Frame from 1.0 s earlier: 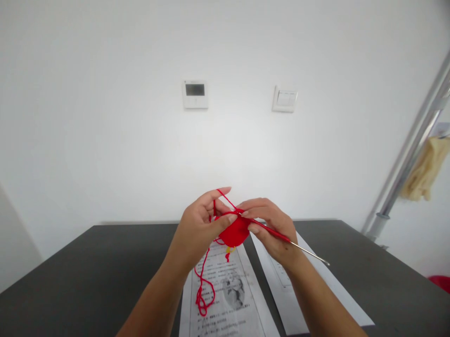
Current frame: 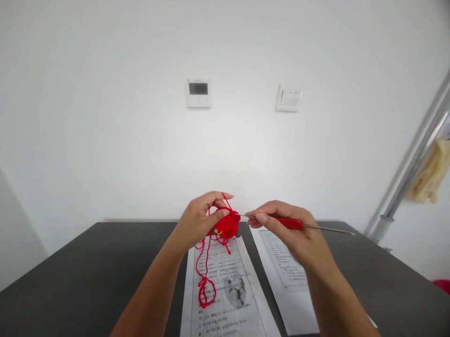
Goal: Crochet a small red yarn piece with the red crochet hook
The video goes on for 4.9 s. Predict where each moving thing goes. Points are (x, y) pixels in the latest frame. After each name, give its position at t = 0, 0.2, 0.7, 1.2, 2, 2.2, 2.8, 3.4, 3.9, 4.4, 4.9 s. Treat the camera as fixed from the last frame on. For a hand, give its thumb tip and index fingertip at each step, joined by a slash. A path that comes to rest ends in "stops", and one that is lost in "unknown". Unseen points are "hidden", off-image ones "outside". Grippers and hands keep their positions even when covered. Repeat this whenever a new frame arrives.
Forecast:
red-handled crochet hook: (287, 224) (282, 214) (279, 230) (269, 233) (277, 248) (284, 243) (288, 241) (284, 220) (257, 211) (255, 210) (242, 242)
small red crocheted piece: (226, 224) (229, 229) (223, 229) (225, 225) (204, 234) (201, 234) (200, 236) (220, 230) (225, 223) (232, 237) (229, 247)
left hand: (229, 208)/(233, 199) (234, 215)/(236, 202) (239, 218)/(237, 201) (240, 215)/(237, 190) (219, 220)/(233, 201) (216, 217)/(233, 200) (213, 224)/(235, 209) (231, 223)/(227, 219) (233, 215)/(229, 215) (236, 226)/(236, 224) unknown
right hand: (254, 213)/(248, 217) (258, 210)/(251, 211) (250, 225)/(234, 221) (244, 222)/(231, 219) (242, 233)/(235, 232) (251, 231)/(244, 230) (258, 236)/(252, 233) (263, 211)/(258, 213) (239, 204)/(237, 207) (240, 200)/(239, 216) (233, 244)/(236, 239)

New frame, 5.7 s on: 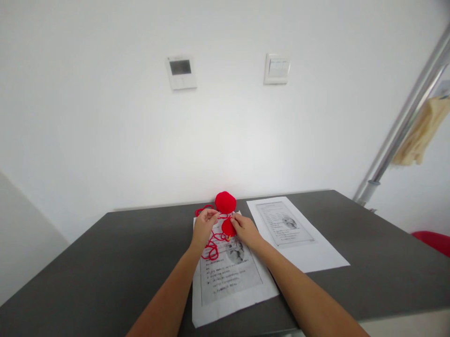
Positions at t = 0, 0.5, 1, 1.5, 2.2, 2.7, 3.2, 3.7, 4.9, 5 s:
small red crocheted piece: (226, 230) (226, 232) (225, 229) (227, 230) (229, 226) (231, 225) (229, 219) stops
left hand: (220, 212)/(218, 208) (227, 217)/(225, 211) (222, 213)/(220, 209) (225, 220)/(225, 223) (230, 217)/(228, 212) (231, 218)/(230, 214) (230, 215)/(229, 212) (234, 220)/(234, 220) (232, 216)/(231, 217) (230, 213)/(230, 217)

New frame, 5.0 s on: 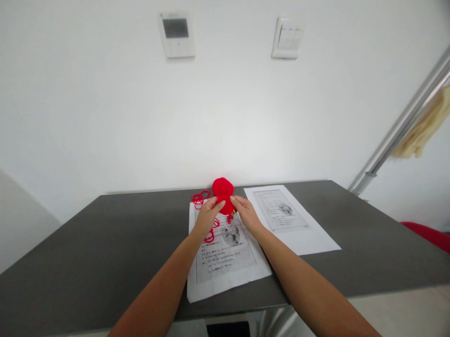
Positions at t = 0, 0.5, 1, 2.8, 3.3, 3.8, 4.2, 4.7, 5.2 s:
small red crocheted piece: (226, 205) (225, 208) (220, 203) (218, 204) (222, 199) (225, 200) (226, 201) (227, 195) (230, 155)
left hand: (227, 198)/(227, 202) (222, 196)/(223, 193) (216, 192)/(219, 190) (218, 196)/(219, 194) (224, 196)/(226, 199) (219, 196)/(220, 194) (223, 200)/(222, 197) unknown
right hand: (225, 200)/(224, 196) (225, 200)/(222, 197) (224, 199)/(220, 199) stops

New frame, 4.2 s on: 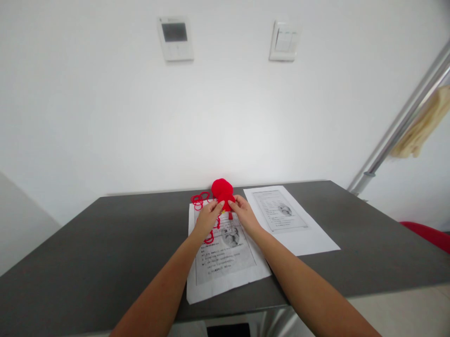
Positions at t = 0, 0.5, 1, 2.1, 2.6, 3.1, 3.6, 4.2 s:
small red crocheted piece: (226, 202) (226, 196) (229, 156) (223, 172) (223, 172) (225, 176) (216, 177) (226, 159)
right hand: (225, 198)/(224, 195) (225, 190)/(223, 188) (231, 146)/(227, 159) (226, 158)/(225, 173) (227, 156)/(228, 174) (225, 158)/(237, 178) (221, 171)/(221, 180) (231, 154)/(230, 160)

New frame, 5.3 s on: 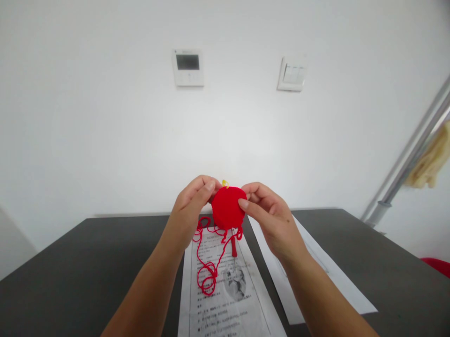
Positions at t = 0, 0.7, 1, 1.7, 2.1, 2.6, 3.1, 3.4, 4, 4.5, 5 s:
small red crocheted piece: (229, 208) (235, 216) stops
left hand: (217, 180)/(220, 194) (229, 197)/(223, 216) (232, 195)/(226, 214) (233, 195)/(225, 212) (231, 195)/(223, 211) (230, 196)/(222, 212) (232, 201)/(226, 210) stops
right hand: (237, 199)/(239, 198) (237, 199)/(238, 207) (237, 199)/(240, 208) (238, 199)/(238, 207) (236, 201)/(235, 207) (237, 202)/(235, 208) (235, 202)/(232, 210) (235, 202)/(235, 213) (236, 200)/(235, 213) (236, 200)/(235, 211) (237, 198)/(240, 215)

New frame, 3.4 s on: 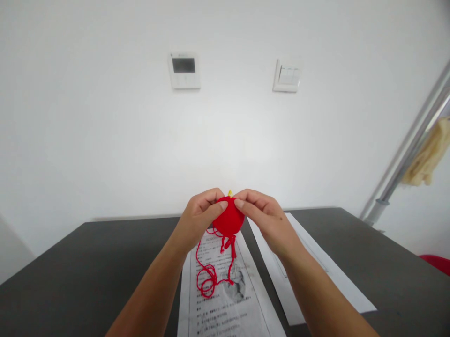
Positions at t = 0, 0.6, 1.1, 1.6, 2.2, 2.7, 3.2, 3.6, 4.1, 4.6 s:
right hand: (231, 202)/(231, 213) (232, 201)/(232, 213) (232, 200)/(231, 212) (233, 198)/(237, 215) (231, 200)/(234, 216) (232, 202)/(232, 216) (229, 208)/(231, 215) (234, 205)/(233, 216) (229, 214)/(231, 215) (231, 207)/(232, 215)

